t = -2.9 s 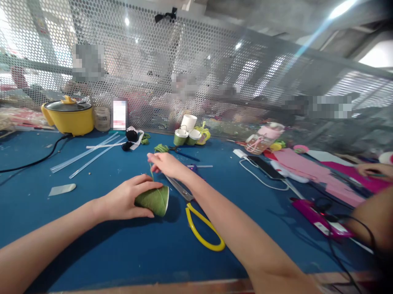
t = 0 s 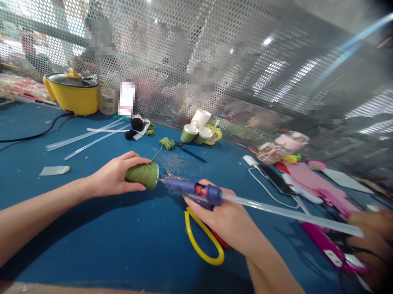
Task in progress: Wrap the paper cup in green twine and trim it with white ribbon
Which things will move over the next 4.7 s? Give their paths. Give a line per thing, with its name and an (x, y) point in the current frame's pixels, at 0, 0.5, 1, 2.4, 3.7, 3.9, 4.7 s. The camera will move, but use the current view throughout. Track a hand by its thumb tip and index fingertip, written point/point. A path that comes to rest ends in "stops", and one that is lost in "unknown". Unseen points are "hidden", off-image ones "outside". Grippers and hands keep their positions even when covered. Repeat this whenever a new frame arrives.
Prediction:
blue hot glue gun: (195, 190) (196, 188) (197, 186) (201, 181) (201, 184) stops
left hand: (145, 186)/(151, 163) (145, 186)/(153, 163) (143, 185)/(154, 166) (144, 186)/(158, 173) (144, 185)/(156, 166) (144, 184)/(155, 164) (146, 184)/(152, 160)
right hand: (187, 196)/(197, 204) (188, 194)/(197, 200) (189, 192)/(196, 196) (193, 186)/(198, 191) (196, 188)/(191, 191) (194, 190)/(190, 191) (194, 190)/(194, 194)

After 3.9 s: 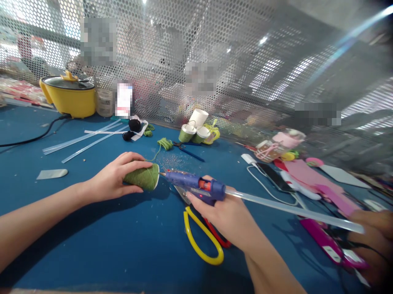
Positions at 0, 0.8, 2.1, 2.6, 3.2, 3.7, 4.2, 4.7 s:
paper cup wrapped in green twine: (144, 177) (142, 174) (141, 175) (141, 170) (141, 170) (148, 184) (148, 188) (149, 190)
blue hot glue gun: (198, 185) (199, 185) (196, 188) (201, 162) (194, 162) (209, 174) stops
left hand: (142, 185)/(153, 165) (144, 185)/(150, 161) (144, 183)/(149, 161) (145, 176)/(145, 158) (145, 180)/(148, 157) (147, 198)/(156, 159) (147, 199)/(154, 161) (147, 201)/(159, 168)
right hand: (192, 190)/(188, 191) (191, 190)/(192, 194) (189, 194)/(191, 199) (196, 166)/(196, 176) (196, 161)/(200, 175) (155, 164)/(155, 175) (166, 163)/(167, 167) (157, 176)/(160, 178)

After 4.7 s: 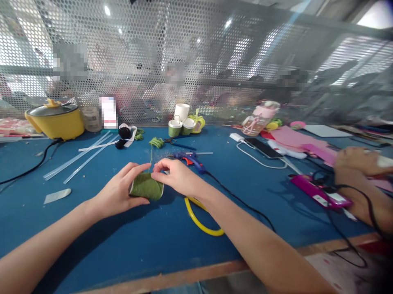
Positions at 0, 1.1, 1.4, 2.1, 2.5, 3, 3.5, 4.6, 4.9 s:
paper cup wrapped in green twine: (147, 187) (145, 186) (145, 186) (145, 185) (145, 183) (145, 183) (142, 174) (144, 180) (145, 182)
left hand: (148, 197)/(152, 166) (149, 194)/(148, 172) (149, 197)/(149, 173) (148, 198)/(150, 171) (149, 198)/(148, 171) (149, 197)/(148, 169) (145, 187)/(143, 162) (146, 192)/(149, 164) (148, 194)/(149, 164)
right hand: (152, 173)/(155, 174) (158, 160)/(156, 157) (158, 161)/(155, 159) (157, 163)/(154, 161) (157, 164)/(156, 161) (156, 164)/(154, 160) (150, 170)/(155, 175) (153, 165)/(158, 173) (152, 164)/(155, 169)

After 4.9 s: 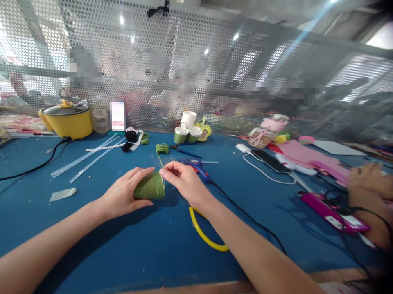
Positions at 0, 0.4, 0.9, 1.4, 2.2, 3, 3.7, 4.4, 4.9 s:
paper cup wrapped in green twine: (150, 187) (154, 199) (154, 193) (148, 182) stops
blue hot glue gun: (196, 167) (196, 167) (191, 164) (194, 152) (192, 183) (191, 182) (193, 180) stops
left hand: (152, 200)/(155, 170) (155, 213)/(162, 175) (151, 202)/(163, 182) (147, 192)/(156, 171) (146, 194)/(153, 172) (145, 194)/(153, 173) (144, 192)/(154, 172) (144, 193)/(157, 176) (146, 193)/(154, 172)
right hand: (159, 170)/(162, 175) (155, 180)/(154, 182) (194, 167)/(199, 168) (193, 167)/(194, 166) (188, 193)/(187, 193) (188, 190)/(186, 191) (190, 187)/(189, 192) (190, 183)/(186, 187) (193, 184)/(187, 189)

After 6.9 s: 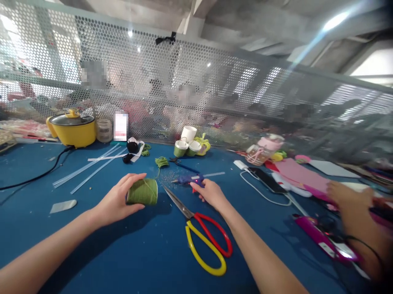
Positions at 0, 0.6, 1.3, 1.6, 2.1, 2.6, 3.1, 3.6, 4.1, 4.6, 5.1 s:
paper cup wrapped in green twine: (143, 192) (144, 197) (146, 202) (148, 203) (149, 205) (149, 203) (145, 195) (146, 201) (144, 214) (146, 208) (148, 212)
green twine bundle: (161, 163) (162, 160) (162, 160) (162, 160) (163, 160) (163, 160) (164, 160) (163, 161) (159, 171) stops
left hand: (142, 201)/(147, 176) (144, 208)/(151, 181) (146, 214)/(153, 183) (147, 215)/(152, 182) (147, 216)/(154, 185) (148, 217)/(153, 183) (146, 207)/(145, 173) (148, 222)/(151, 180) (150, 218)/(154, 184) (152, 217)/(157, 188) (154, 221)/(153, 200)
right hand: (194, 182)/(198, 189) (153, 195)/(158, 197) (156, 199)/(161, 199) (161, 184)/(162, 181) (161, 184)/(162, 181) (160, 184)/(161, 182) (165, 182)/(158, 184) (162, 186)/(156, 187) (157, 195)/(150, 195) (158, 191)/(151, 187) (157, 191)/(149, 189)

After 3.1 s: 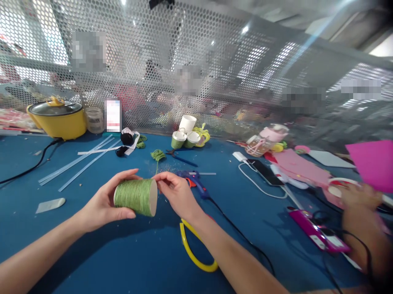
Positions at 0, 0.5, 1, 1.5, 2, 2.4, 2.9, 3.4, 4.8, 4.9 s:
paper cup wrapped in green twine: (136, 197) (137, 203) (134, 216) (137, 209) (140, 212) (140, 212) (141, 214) (138, 204) (137, 200) (136, 201)
green twine bundle: (158, 155) (157, 157) (150, 170) stops
left hand: (135, 211)/(136, 171) (138, 225)/(142, 179) (140, 221)/(147, 183) (143, 218)/(150, 188) (145, 222)/(145, 199) (146, 222)/(143, 203) (146, 224)/(150, 201) (144, 212)/(146, 192) (142, 197)/(140, 182) (142, 197)/(140, 182)
right hand: (159, 180)/(151, 182) (155, 185)/(148, 186) (149, 195)/(141, 196) (150, 190)/(143, 186) (149, 190)/(141, 188) (148, 190)/(140, 190) (147, 191)/(140, 191) (147, 187)/(151, 194) (145, 185)/(152, 199) (144, 187)/(153, 199)

